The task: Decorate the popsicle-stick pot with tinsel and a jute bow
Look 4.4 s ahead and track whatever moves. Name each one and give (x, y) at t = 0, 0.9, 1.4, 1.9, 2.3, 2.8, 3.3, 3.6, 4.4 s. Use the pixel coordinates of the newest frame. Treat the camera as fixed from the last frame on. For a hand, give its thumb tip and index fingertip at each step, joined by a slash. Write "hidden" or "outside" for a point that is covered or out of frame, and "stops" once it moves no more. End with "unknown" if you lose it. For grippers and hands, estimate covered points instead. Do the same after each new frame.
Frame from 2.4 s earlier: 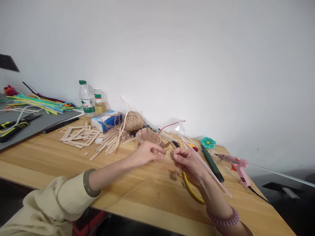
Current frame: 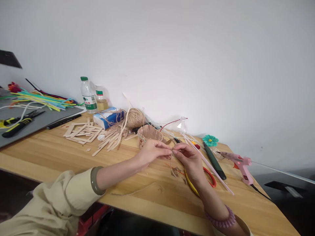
left hand: (175, 152)/(173, 152) (170, 147)/(168, 148) (170, 147)/(169, 148) (171, 145)/(167, 146) (171, 147)/(168, 147) (171, 147)/(169, 147) (172, 152)/(170, 150) (173, 152)/(172, 153) (174, 154)/(172, 153)

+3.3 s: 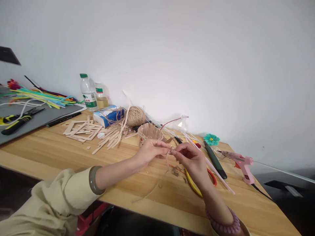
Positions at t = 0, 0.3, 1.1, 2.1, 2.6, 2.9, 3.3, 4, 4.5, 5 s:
short jute twine piece: (169, 152) (169, 155) (171, 153) (169, 153) (168, 154) (171, 154) (172, 156) (170, 152) (169, 150) (177, 153)
left hand: (173, 151)/(171, 149) (174, 151)/(172, 152) (175, 153)/(173, 152) (173, 148)/(170, 149) (172, 152)/(167, 150) (174, 152)/(171, 145) (174, 155)/(171, 150) (171, 150)/(167, 143) (168, 150)/(169, 145) (171, 149)/(170, 148)
right hand: (170, 153)/(176, 154) (171, 153)/(174, 153) (173, 148)/(174, 153) (168, 150)/(168, 155) (173, 148)/(171, 152) (174, 148)/(173, 152) (173, 149)/(173, 153) (170, 151)/(169, 152) (169, 149)/(169, 153) (175, 147)/(172, 153)

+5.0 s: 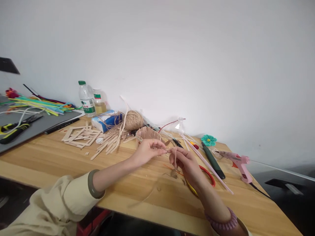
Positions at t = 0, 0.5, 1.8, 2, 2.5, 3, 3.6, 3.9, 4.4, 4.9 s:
short jute twine piece: (174, 155) (176, 154) (206, 163) (205, 163) (204, 161) (204, 161) (205, 161) (205, 162) (205, 161) (205, 159)
pink hot glue gun: (238, 160) (238, 160) (244, 159) (257, 159) (241, 166) (238, 161) (239, 169) (249, 173) (246, 169) (244, 165)
left hand: (168, 151)/(167, 150) (174, 154)/(176, 151) (202, 157)/(200, 156) (202, 156)/(201, 156) (203, 157)/(201, 158) (204, 157)/(202, 158) (204, 158)/(203, 158) (203, 157)/(202, 157) (202, 155)/(200, 155) (202, 153)/(201, 154)
right hand: (172, 149)/(169, 156) (176, 151)/(177, 158) (234, 161)/(229, 159) (243, 159)/(236, 154) (232, 173)/(223, 171) (232, 160)/(218, 160) (227, 174)/(217, 165) (239, 173)/(228, 172) unknown

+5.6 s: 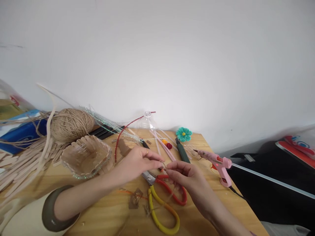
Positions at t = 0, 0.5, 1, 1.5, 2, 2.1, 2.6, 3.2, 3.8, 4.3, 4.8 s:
short jute twine piece: (165, 170) (161, 169) (161, 170) (162, 169) (164, 168) (164, 168) (170, 158) (168, 162) (158, 171) (162, 166) (162, 167)
left hand: (162, 164)/(165, 162) (156, 164)/(161, 163) (155, 165)/(163, 165) (159, 165)/(164, 154) (162, 166)/(161, 164) (162, 163)/(160, 162) (160, 158)/(158, 157) (161, 158)/(158, 157) (162, 160)/(159, 161) (164, 167)/(160, 166) (166, 170)/(160, 169)
right hand: (164, 169)/(163, 171) (161, 169)/(162, 172) (159, 169)/(161, 173) (159, 168)/(163, 172) (160, 164)/(163, 168) (160, 164)/(162, 166) (179, 156)/(179, 161) (170, 160)/(167, 156) (171, 165)/(161, 168) (169, 166)/(171, 172) (169, 166)/(165, 167)

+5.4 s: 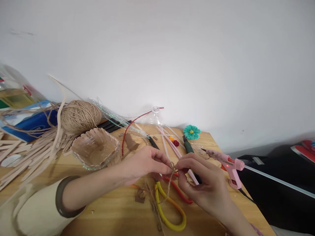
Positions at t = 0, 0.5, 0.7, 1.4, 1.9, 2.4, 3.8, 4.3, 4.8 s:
short jute twine piece: (173, 170) (172, 168) (172, 166) (173, 169) (173, 160) (171, 160) (169, 155) (170, 161) (175, 172)
left hand: (174, 173)/(172, 170) (173, 171)/(169, 167) (173, 168)/(168, 164) (173, 169)/(170, 167) (174, 157)/(172, 159) (173, 156)/(171, 160) (170, 158)/(172, 155) (169, 153)/(169, 153) (173, 161)/(168, 156)
right hand: (183, 170)/(176, 174) (180, 167)/(174, 170) (189, 158)/(182, 158) (174, 158)/(176, 167) (174, 156)/(174, 161) (173, 155)/(173, 157) (168, 157)/(167, 161) (198, 166)/(194, 174) (221, 168)/(223, 164)

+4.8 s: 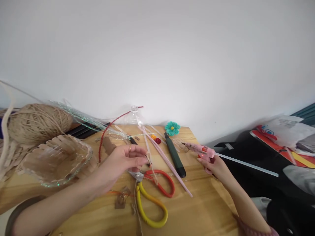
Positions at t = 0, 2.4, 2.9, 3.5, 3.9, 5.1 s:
short jute twine piece: (152, 169) (152, 166) (151, 165) (151, 165) (151, 164) (146, 166)
pink hot glue gun: (203, 151) hidden (220, 161) (202, 152) (200, 151) (200, 151)
left hand: (149, 158)/(146, 154) (151, 165)/(149, 160) (151, 163)/(148, 159) (150, 162)/(148, 158) (150, 162)/(148, 157) (146, 164)/(147, 162)

